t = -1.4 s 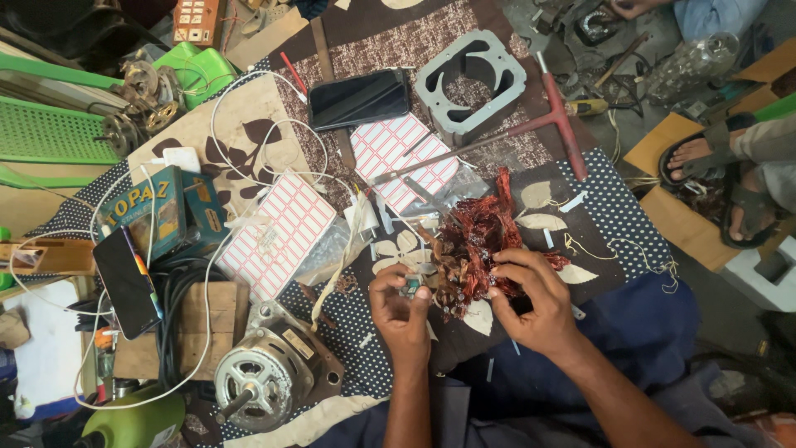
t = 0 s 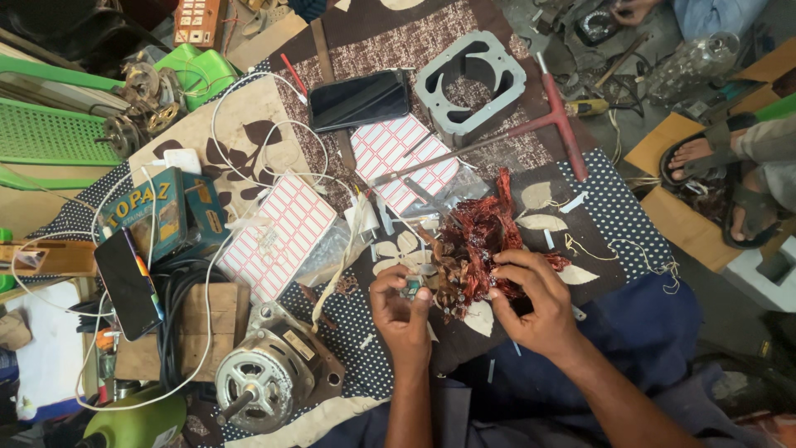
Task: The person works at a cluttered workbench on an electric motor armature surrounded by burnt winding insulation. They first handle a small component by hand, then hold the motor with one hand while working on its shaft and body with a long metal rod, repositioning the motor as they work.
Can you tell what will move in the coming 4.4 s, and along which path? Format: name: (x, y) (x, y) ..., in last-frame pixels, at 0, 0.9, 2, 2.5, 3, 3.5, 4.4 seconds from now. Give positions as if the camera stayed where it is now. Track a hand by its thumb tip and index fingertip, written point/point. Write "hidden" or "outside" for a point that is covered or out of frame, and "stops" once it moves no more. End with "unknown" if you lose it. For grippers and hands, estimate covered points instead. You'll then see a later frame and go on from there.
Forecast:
left hand: (425, 290)/(403, 284) (425, 290)/(403, 284) (420, 288)/(402, 280) (411, 290)/(404, 281) (422, 286)/(397, 262) (420, 288)/(397, 266) (403, 300)/(402, 274)

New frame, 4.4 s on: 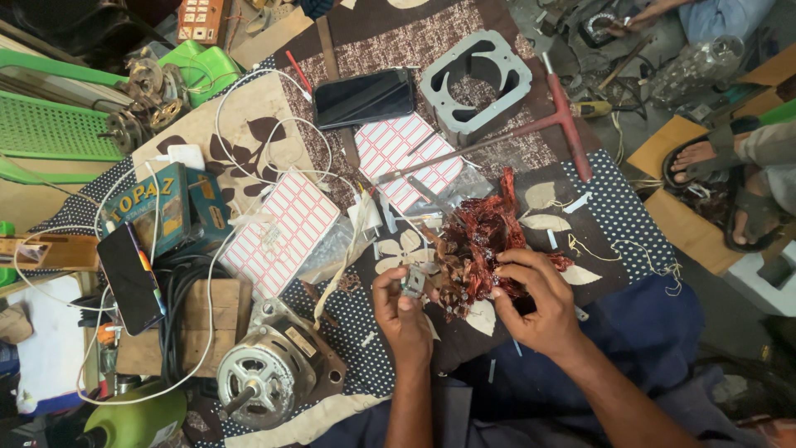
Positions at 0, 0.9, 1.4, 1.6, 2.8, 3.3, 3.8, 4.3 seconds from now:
small metal and green switch component: (414, 281) (414, 291) stops
left hand: (404, 299)/(403, 273) (402, 302)/(405, 282) (386, 307)/(408, 289) stops

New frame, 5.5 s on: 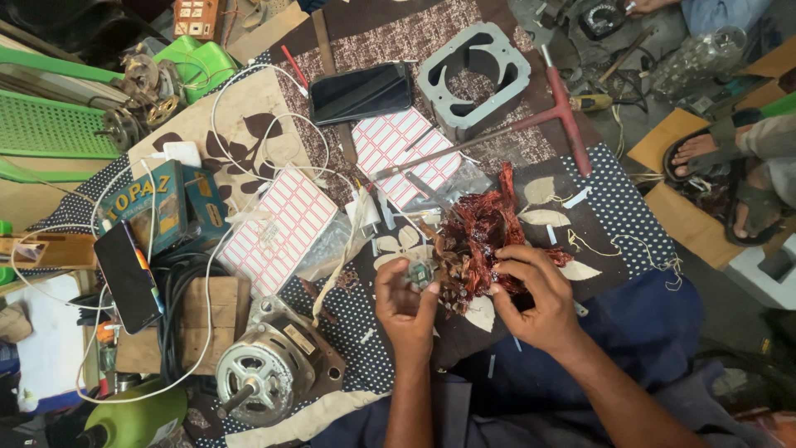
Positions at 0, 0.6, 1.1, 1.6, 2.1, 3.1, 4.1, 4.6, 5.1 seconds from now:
left hand: (435, 286)/(406, 264) (428, 286)/(411, 269) (421, 285)/(412, 269) (418, 286)/(414, 271) (415, 285)/(412, 270) (411, 296)/(415, 281) (415, 297)/(413, 292) (423, 285)/(419, 278) (431, 285)/(425, 266)

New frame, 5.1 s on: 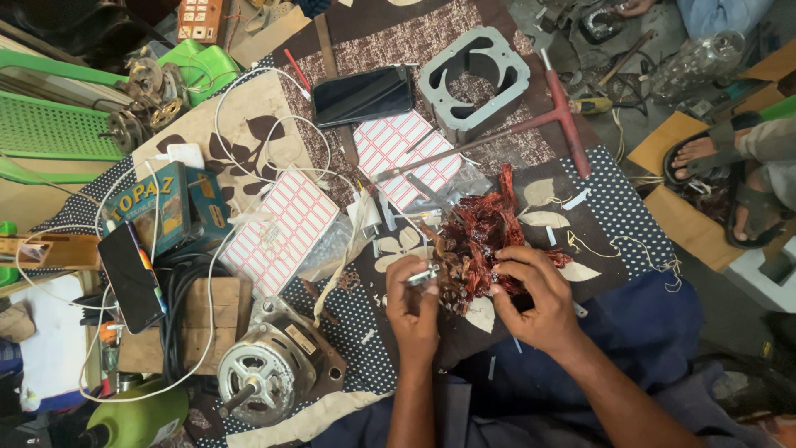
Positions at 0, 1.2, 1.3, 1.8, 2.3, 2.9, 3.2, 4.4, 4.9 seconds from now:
small metal and green switch component: (423, 275) (435, 276) (435, 277) (431, 272) (416, 271) (422, 273) (426, 273) (453, 277) (453, 277)
left hand: (431, 287)/(426, 267) (440, 283)/(429, 272) (440, 283)/(431, 270) (436, 283)/(426, 265) (419, 282)/(391, 267) (421, 282)/(407, 265) (430, 288)/(414, 264) (454, 292)/(441, 267) (455, 293)/(441, 267)

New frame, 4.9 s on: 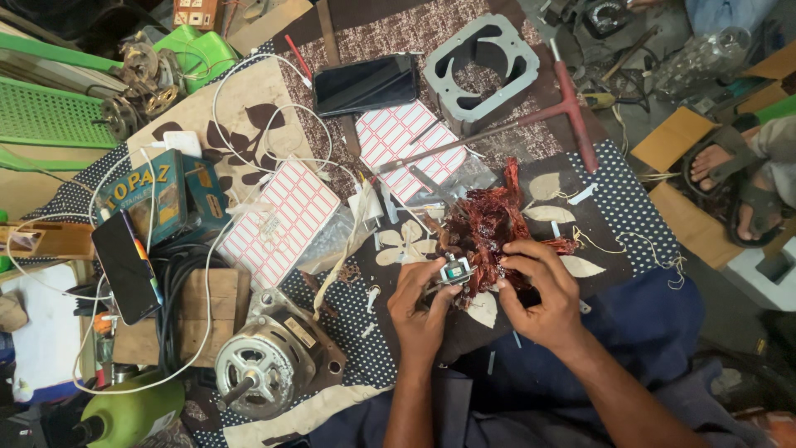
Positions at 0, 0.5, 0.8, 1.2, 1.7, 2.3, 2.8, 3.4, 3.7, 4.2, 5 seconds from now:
small metal and green switch component: (454, 271) (454, 270) (455, 271) (450, 270) (431, 266) (433, 268) (433, 269) (434, 272) (398, 259) (387, 246) (390, 278)
left hand: (456, 287)/(442, 261) (456, 286)/(442, 261) (457, 286)/(442, 262) (453, 285)/(439, 264) (435, 282)/(418, 264) (432, 282)/(419, 267) (436, 283)/(419, 265) (438, 281)/(422, 264) (404, 267)/(393, 261) (398, 246)/(377, 220) (398, 272)/(389, 260)
right hand: (503, 279)/(508, 260) (505, 277)/(510, 259) (523, 267)/(526, 249) (529, 261)/(530, 244) (532, 263)/(536, 248) (520, 271)/(519, 256) (511, 277)/(510, 255) stops

